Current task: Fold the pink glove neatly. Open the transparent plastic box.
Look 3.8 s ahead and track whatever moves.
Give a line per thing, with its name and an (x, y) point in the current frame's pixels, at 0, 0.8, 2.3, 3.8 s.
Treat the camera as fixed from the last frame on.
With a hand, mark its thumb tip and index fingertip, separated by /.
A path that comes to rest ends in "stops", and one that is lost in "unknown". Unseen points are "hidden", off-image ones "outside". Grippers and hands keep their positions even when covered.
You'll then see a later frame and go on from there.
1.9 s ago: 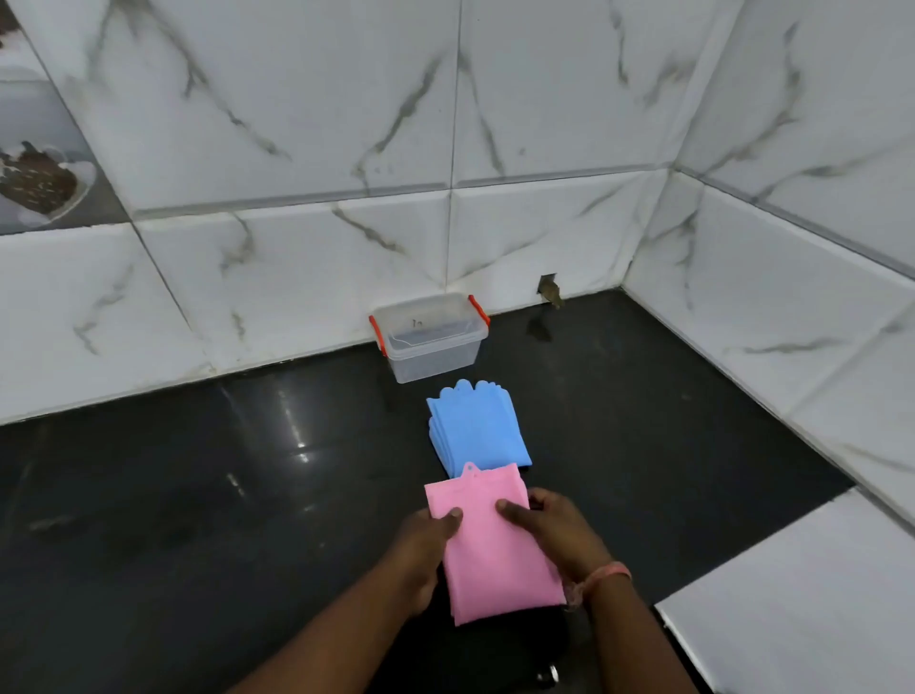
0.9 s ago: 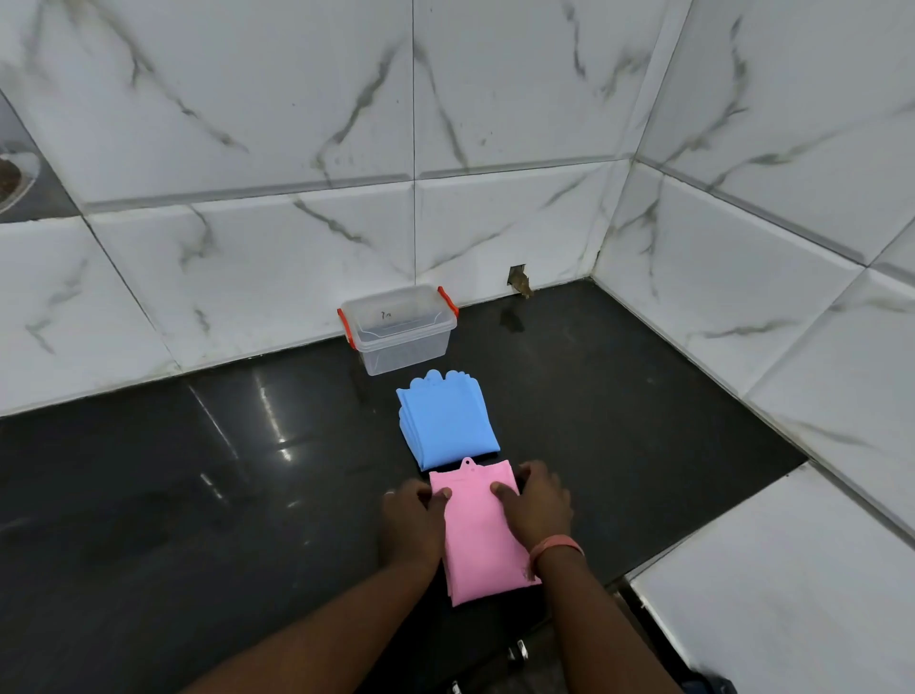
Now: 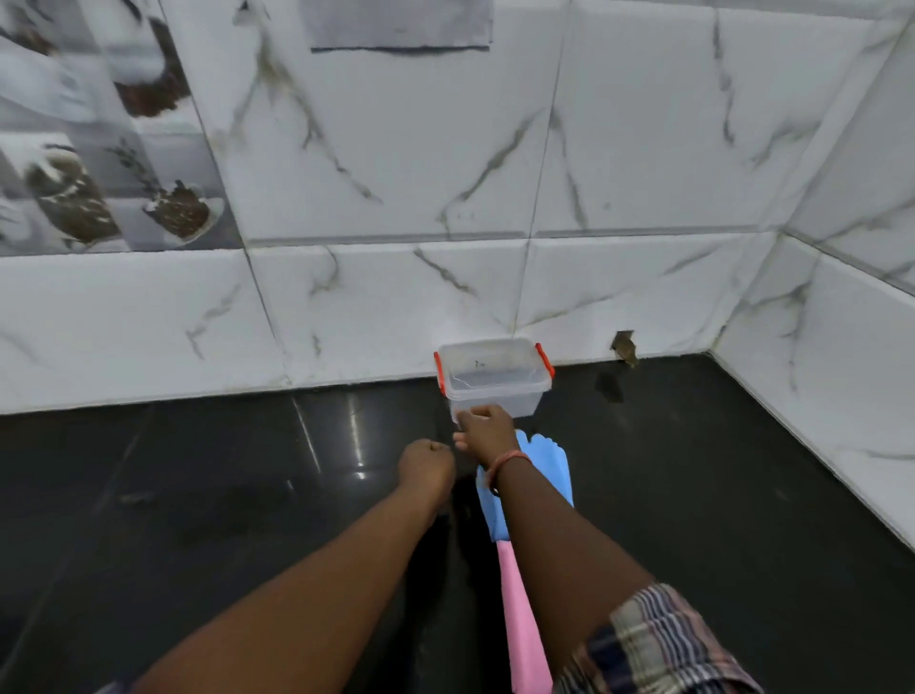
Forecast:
transparent plastic box: (493, 388) (343, 483) (300, 550) (252, 593)
transparent plastic lid: (493, 366) (337, 467) (269, 533) (357, 423)
left hand: (444, 457)/(460, 466) (274, 464)/(279, 491) (250, 534)/(270, 544) (503, 619)/(499, 622)
right hand: (457, 417)/(462, 421) (308, 515)/(302, 530) (262, 570)/(279, 456) (586, 608)/(617, 604)

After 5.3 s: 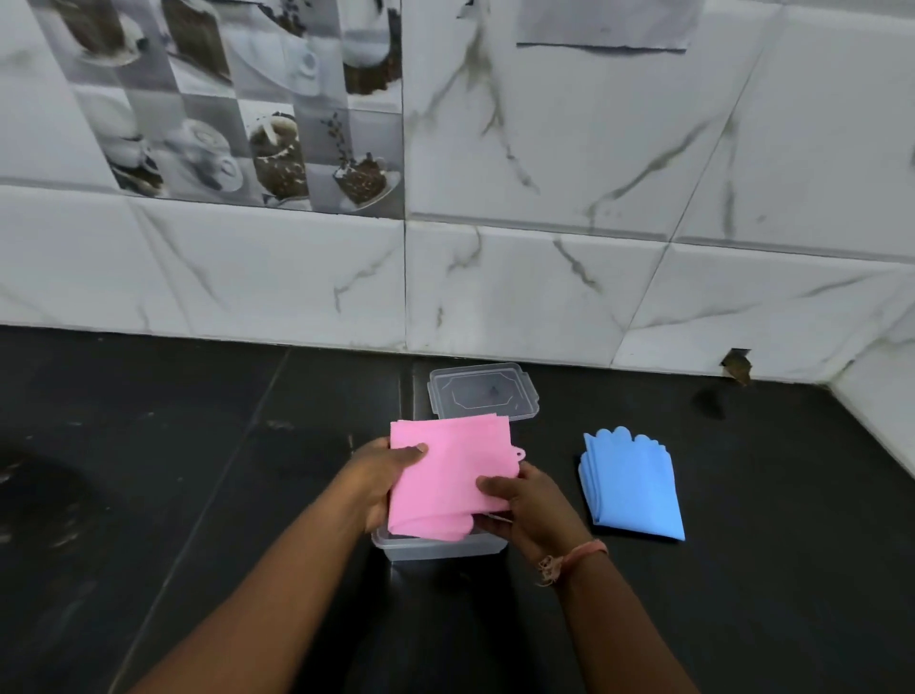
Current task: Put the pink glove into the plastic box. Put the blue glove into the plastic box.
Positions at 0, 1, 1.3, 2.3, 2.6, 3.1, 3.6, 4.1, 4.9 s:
pink rubber glove: (450, 474) (454, 515) (452, 520) (447, 519) (446, 517) (476, 504) (448, 503) stops
blue rubber glove: (632, 484) (632, 484) (632, 484) (632, 484) (632, 484) (632, 484) (623, 474) (625, 440) (459, 463)
left hand: (427, 455)/(423, 455) (423, 479)/(429, 474) (427, 490)/(430, 496) (432, 503)/(437, 478) (434, 498)/(437, 479) (447, 462)/(451, 467) (605, 476)/(601, 477) (591, 426)/(591, 432) (429, 456)/(433, 450)
right hand: (479, 484)/(481, 466) (478, 515)/(490, 503) (486, 501)/(487, 493) (450, 536)/(445, 479) (446, 536)/(447, 478) (491, 431)/(489, 442) (631, 471)/(653, 470) (639, 422)/(617, 421) (479, 464)/(487, 447)

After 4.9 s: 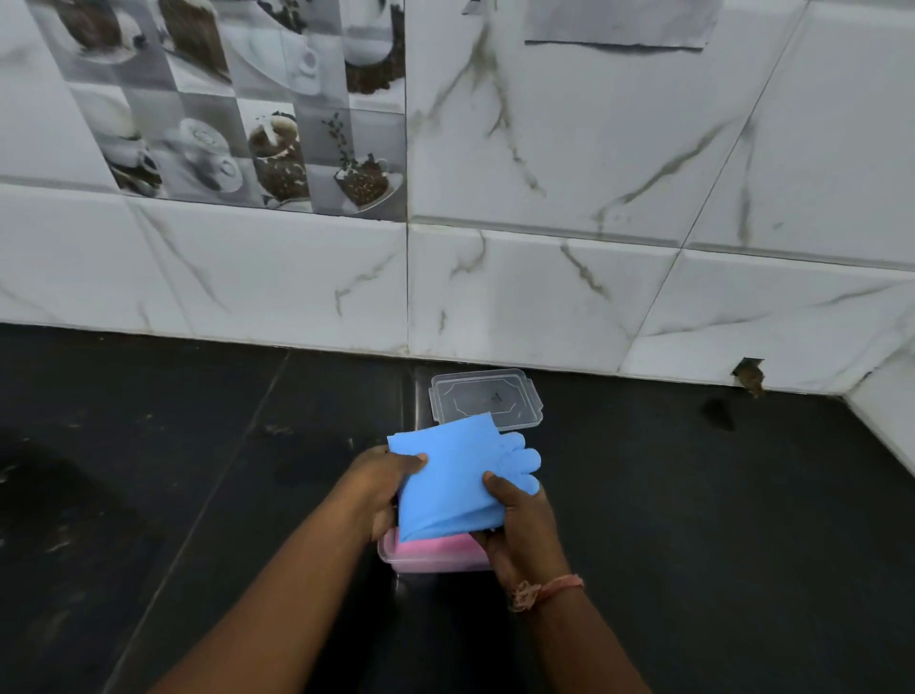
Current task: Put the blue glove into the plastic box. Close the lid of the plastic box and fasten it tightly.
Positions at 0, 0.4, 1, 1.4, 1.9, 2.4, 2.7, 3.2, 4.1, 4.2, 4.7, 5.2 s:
blue rubber glove: (457, 477) (452, 505) (444, 518) (439, 523) (433, 518) (431, 524) (432, 532) (436, 518) (452, 493) stops
transparent plastic lid: (486, 398) (486, 398) (486, 398) (486, 398) (486, 398) (486, 398) (486, 398) (486, 398) (483, 400) (482, 402) (475, 375) (461, 463)
left hand: (427, 468)/(431, 462) (418, 480)/(433, 472) (411, 471)/(408, 450) (407, 472)/(419, 473) (417, 483)/(421, 481) (420, 508)/(423, 506) (421, 494)/(432, 494) (424, 544)/(434, 470) (426, 399)/(427, 406) (430, 403)/(430, 412) (407, 327)/(429, 349) (407, 444)/(418, 402)
right hand: (478, 479)/(487, 460) (474, 500)/(490, 495) (472, 515)/(461, 457) (473, 500)/(463, 483) (465, 510)/(455, 504) (439, 503)/(448, 499) (439, 502)/(448, 502) (466, 554)/(455, 486) (518, 417)/(526, 411) (515, 411)/(529, 401) (535, 354)/(519, 374) (523, 465)/(532, 429)

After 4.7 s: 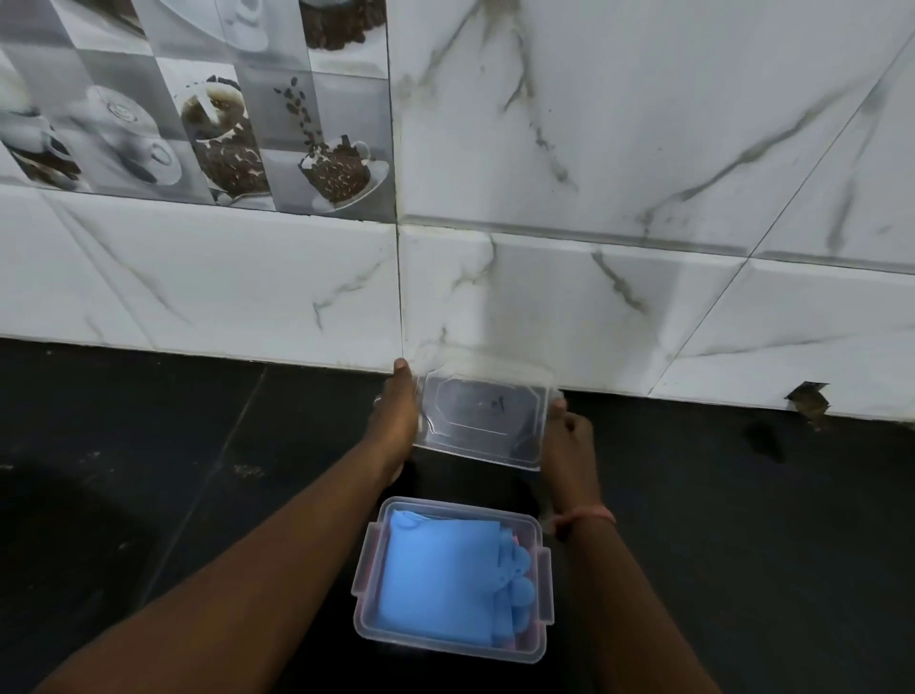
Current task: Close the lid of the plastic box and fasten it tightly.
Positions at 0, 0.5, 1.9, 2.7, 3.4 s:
blue rubber glove: (452, 578) (452, 578) (452, 578) (461, 560) (497, 399)
transparent plastic box: (452, 581) (452, 581) (451, 567) (466, 550) (491, 414)
transparent plastic lid: (482, 408) (462, 536) (449, 575) (465, 554) (498, 394)
left hand: (397, 358)/(425, 378) (394, 522)/(410, 457) (385, 504)/(373, 552) (386, 520)/(392, 531) (439, 397)/(448, 391)
right hand: (558, 396)/(537, 414) (542, 551)/(553, 496) (534, 553)/(542, 582) (550, 531)/(544, 538) (560, 401)/(570, 377)

